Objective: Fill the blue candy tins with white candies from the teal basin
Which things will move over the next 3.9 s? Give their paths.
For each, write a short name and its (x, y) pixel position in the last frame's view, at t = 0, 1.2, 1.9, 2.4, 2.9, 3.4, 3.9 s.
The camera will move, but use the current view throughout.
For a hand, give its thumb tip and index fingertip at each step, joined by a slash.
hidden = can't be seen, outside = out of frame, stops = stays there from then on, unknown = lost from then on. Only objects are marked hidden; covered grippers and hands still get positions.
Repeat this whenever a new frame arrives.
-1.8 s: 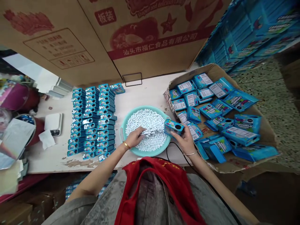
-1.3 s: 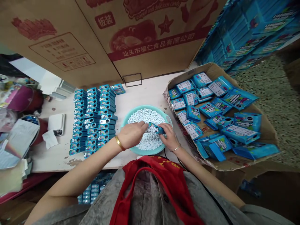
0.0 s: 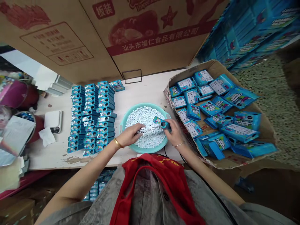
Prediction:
metal scoop: (147, 130) (151, 132) (152, 126) (143, 118) (151, 133) (148, 127) (154, 126)
blue candy tin: (161, 122) (166, 121) (153, 125) (161, 122) (165, 120) (155, 123) (152, 126)
left hand: (143, 134)/(146, 128) (148, 138)/(153, 134) (143, 130)/(149, 126) (137, 123)/(140, 121) (149, 138)/(153, 134) (142, 131)/(146, 128) (147, 131)/(149, 126)
right hand: (165, 128)/(164, 121) (166, 125)/(169, 119) (160, 130)/(156, 123) (164, 126)/(164, 120) (164, 125)/(168, 118) (161, 129)/(158, 122) (157, 130)/(156, 123)

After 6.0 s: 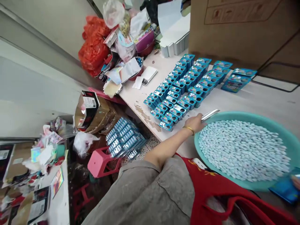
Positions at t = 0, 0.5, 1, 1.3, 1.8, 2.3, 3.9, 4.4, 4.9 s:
metal scoop: (210, 115) (228, 116) (236, 137) (244, 140) (276, 141) (273, 130) (271, 127) (247, 152) (259, 149)
blue candy tin: hidden (299, 175) outside outside (280, 148) (278, 149) (285, 157) (293, 161) outside
left hand: (208, 124)/(203, 119) (220, 121)/(222, 122) (224, 142)/(235, 142) (229, 138)/(238, 136) (256, 135)/(263, 135) (253, 124)/(254, 126) (255, 125)/(258, 126) (232, 155)/(241, 161) (235, 148)/(249, 148)

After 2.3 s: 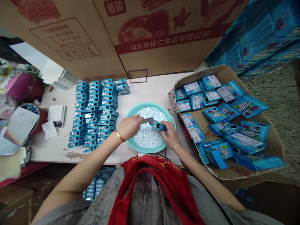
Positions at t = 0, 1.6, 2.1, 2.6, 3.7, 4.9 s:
metal scoop: (147, 120) (147, 118) (158, 131) (151, 134) (145, 124) (151, 125)
blue candy tin: (158, 126) (160, 128) (162, 128) (164, 129) (162, 124) (156, 126)
left hand: (139, 124)/(142, 123) (141, 122)/(144, 120) (155, 139)/(161, 137) (144, 142)/(149, 136) (140, 129)/(143, 126) (146, 128)/(148, 127)

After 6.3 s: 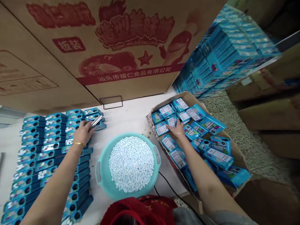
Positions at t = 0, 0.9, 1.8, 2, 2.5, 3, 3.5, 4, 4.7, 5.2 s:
metal scoop: (97, 121) (135, 166) (137, 178) (139, 178) (128, 154) (139, 173) (140, 174) (128, 154) (138, 174) (142, 177)
blue candy tin: (172, 121) (161, 163) (144, 167) (144, 168) (153, 160) (157, 156) (144, 166) (151, 158) (153, 157) (145, 168)
left hand: (95, 128)/(92, 122) (133, 176)/(138, 169) (125, 188)/(131, 181) (132, 186)/(136, 181) (122, 161)/(125, 157) (134, 181)/(137, 172) (130, 184)/(135, 177) (121, 160)/(124, 156) (133, 183)/(134, 173) (133, 185)/(138, 176)
right hand: (166, 125)/(176, 120) (161, 163)/(160, 157) (150, 173)/(146, 166) (149, 174)/(144, 167) (153, 167)/(156, 157) (155, 165)/(160, 154) (150, 172)/(145, 165) (153, 166)/(155, 157) (153, 165)/(156, 156) (149, 173)/(145, 166)

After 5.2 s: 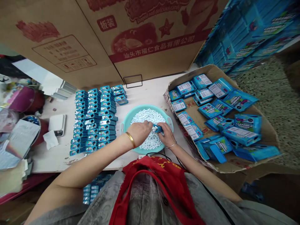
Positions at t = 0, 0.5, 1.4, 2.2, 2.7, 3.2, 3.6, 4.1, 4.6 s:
metal scoop: (153, 127) (143, 122) (149, 128) (155, 122) (122, 99) (131, 108) (137, 138) (149, 129) (151, 128)
blue candy tin: (156, 128) (160, 124) (159, 124) (154, 126) (123, 104) stops
blue candy tin: (179, 106) (179, 106) (179, 106) (179, 106) (179, 106) (183, 102) (176, 132) (161, 159) (171, 135)
left hand: (145, 130)/(150, 127) (137, 124)/(140, 123) (142, 133)/(146, 128) (149, 130)/(151, 120) (121, 104)/(120, 102) (129, 112)/(129, 110) (129, 141)/(134, 140) (150, 135)/(152, 131) (147, 133)/(149, 128)
right hand: (160, 132)/(156, 126) (162, 128)/(162, 122) (162, 129)/(161, 123) (152, 130)/(152, 123) (178, 102)/(186, 104) (180, 103)/(187, 98) (179, 125)/(174, 122) (177, 169)/(152, 150) (170, 140)/(169, 134)

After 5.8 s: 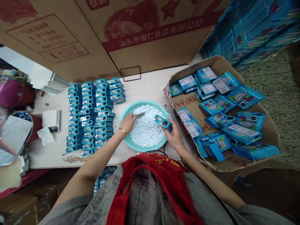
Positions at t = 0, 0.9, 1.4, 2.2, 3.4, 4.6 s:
metal scoop: (140, 115) (149, 127) (146, 115) (147, 131) (148, 129) (155, 124)
blue candy tin: (163, 122) (159, 123) (158, 123) (166, 120) (161, 124) (155, 128)
left hand: (132, 120)/(137, 117) (139, 131)/(144, 128) (135, 121)/(140, 118) (142, 135)/(145, 130) (143, 135)/(148, 131) (147, 133)/(150, 122)
right hand: (164, 128)/(165, 121) (163, 129)/(161, 122) (162, 128)/(161, 121) (165, 125)/(168, 118) (161, 128)/(162, 122) (154, 131)/(153, 124)

